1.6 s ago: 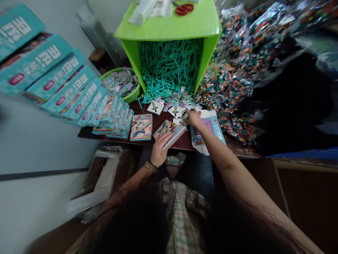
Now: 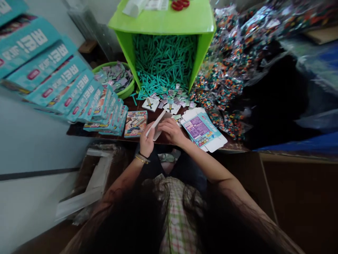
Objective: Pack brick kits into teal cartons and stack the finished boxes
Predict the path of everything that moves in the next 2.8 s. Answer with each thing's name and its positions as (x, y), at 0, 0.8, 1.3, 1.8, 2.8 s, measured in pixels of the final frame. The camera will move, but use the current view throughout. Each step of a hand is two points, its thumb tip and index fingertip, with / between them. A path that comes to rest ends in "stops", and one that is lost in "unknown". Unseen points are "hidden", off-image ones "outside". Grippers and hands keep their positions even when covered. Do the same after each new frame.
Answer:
open teal printed carton: (160, 123) (158, 122) (164, 125) (169, 120) (167, 120)
white sword picture card: (177, 119) (172, 135) (173, 126) hidden hidden
left hand: (154, 126)/(158, 122) (150, 125)/(154, 122) (158, 127)/(162, 122) (181, 138)/(179, 124) (171, 137)/(166, 125)
right hand: (159, 128)/(154, 132) (177, 138)/(173, 138) (180, 129)/(173, 131) (196, 128)/(199, 121) (197, 119)/(200, 113)

